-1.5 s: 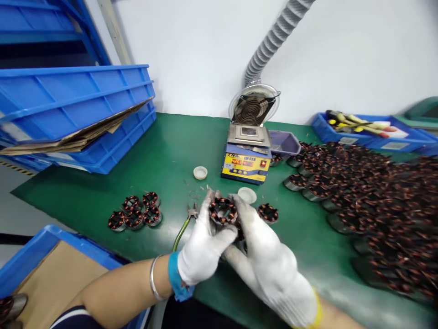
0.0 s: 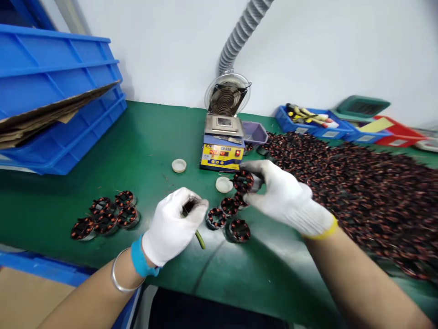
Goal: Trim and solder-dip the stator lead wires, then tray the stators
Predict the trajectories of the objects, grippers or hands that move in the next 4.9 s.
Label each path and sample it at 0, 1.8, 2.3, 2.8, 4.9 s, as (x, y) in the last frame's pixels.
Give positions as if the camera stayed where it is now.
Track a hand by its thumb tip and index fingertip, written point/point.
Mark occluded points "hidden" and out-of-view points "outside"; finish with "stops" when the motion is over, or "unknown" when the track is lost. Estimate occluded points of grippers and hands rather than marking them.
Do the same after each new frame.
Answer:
copper-wound stator: (245, 181) (229, 100) (231, 99) (274, 161) (254, 226)
left hand: (204, 202)/(201, 211) (242, 269)/(235, 240) (246, 276)/(235, 248) (242, 272)/(240, 250) unknown
right hand: (247, 193)/(242, 168) (227, 112)/(229, 108) (221, 108)/(240, 106) (267, 169)/(272, 155) (221, 202)/(215, 202)

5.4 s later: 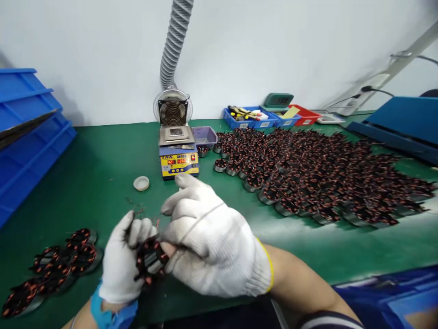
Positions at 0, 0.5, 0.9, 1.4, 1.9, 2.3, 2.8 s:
copper-wound stator: (153, 259) (161, 258) (135, 222) (143, 232) (152, 216) (139, 222) (174, 190)
right hand: (163, 243)/(167, 246) (164, 243)/(175, 253) (192, 185)/(191, 186) (180, 218)/(157, 202) (179, 211)/(168, 191) (177, 213)/(161, 196) (189, 192)/(194, 167)

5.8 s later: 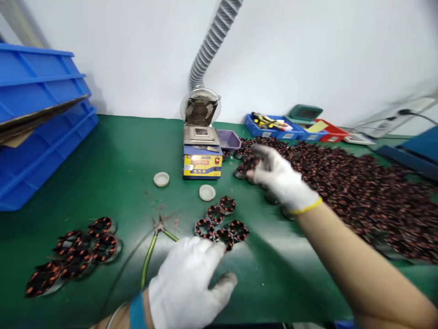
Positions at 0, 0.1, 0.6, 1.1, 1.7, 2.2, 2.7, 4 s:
copper-wound stator: (254, 165) (256, 199) (249, 226) stops
copper-wound stator: hidden hidden (278, 196) (207, 241) (192, 234) (198, 260) (209, 262) (211, 204)
left hand: (229, 266)/(227, 254) (231, 268)/(231, 252) (227, 265)/(230, 248) (233, 253)/(215, 215) (187, 209)/(191, 212) (154, 197)/(174, 229) (188, 210)/(201, 243) (183, 222)/(177, 236)
right hand: (246, 184)/(249, 161) (248, 203)/(249, 186) (274, 204)/(276, 183) (220, 248)/(205, 230) (202, 240)/(198, 240) (204, 235)/(204, 246) (218, 243)/(219, 253) (212, 214)/(203, 190)

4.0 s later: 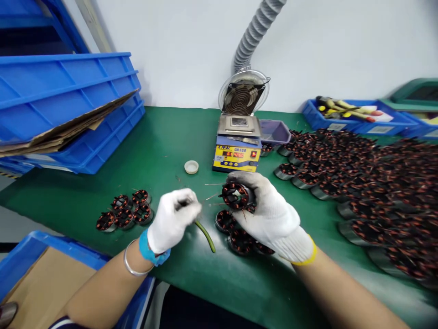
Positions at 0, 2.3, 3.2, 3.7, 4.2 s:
copper-wound stator: (237, 195) (252, 136) (237, 100) (263, 147) (302, 218)
left hand: (205, 204)/(197, 215) (218, 227)/(223, 216) (259, 286)/(247, 257) (255, 281)/(254, 260) (242, 261)/(247, 245)
right hand: (237, 205)/(230, 179) (255, 154)/(253, 140) (234, 108)/(250, 104) unknown

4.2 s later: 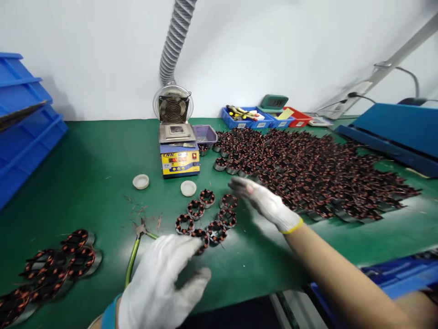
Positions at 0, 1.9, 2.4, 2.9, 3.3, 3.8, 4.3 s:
copper-wound stator: hidden hidden (179, 239) (175, 233) (147, 232) (174, 234) (184, 216)
right hand: (239, 185)/(231, 176) (175, 217)/(168, 205) (180, 221)/(181, 225) (182, 231)/(182, 240) (158, 251)/(152, 218) (185, 234)/(163, 218) (193, 214)/(178, 205)

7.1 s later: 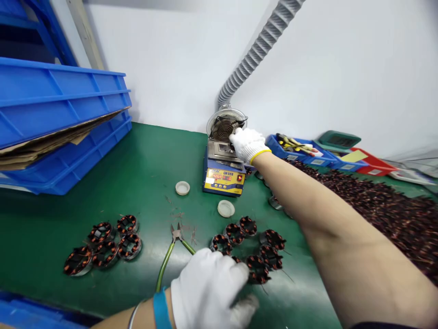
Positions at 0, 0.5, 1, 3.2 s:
copper-wound stator: hidden (237, 129) (276, 185) hidden
left hand: (254, 296)/(241, 284) (261, 314)/(242, 288) (250, 297)/(242, 287) unknown

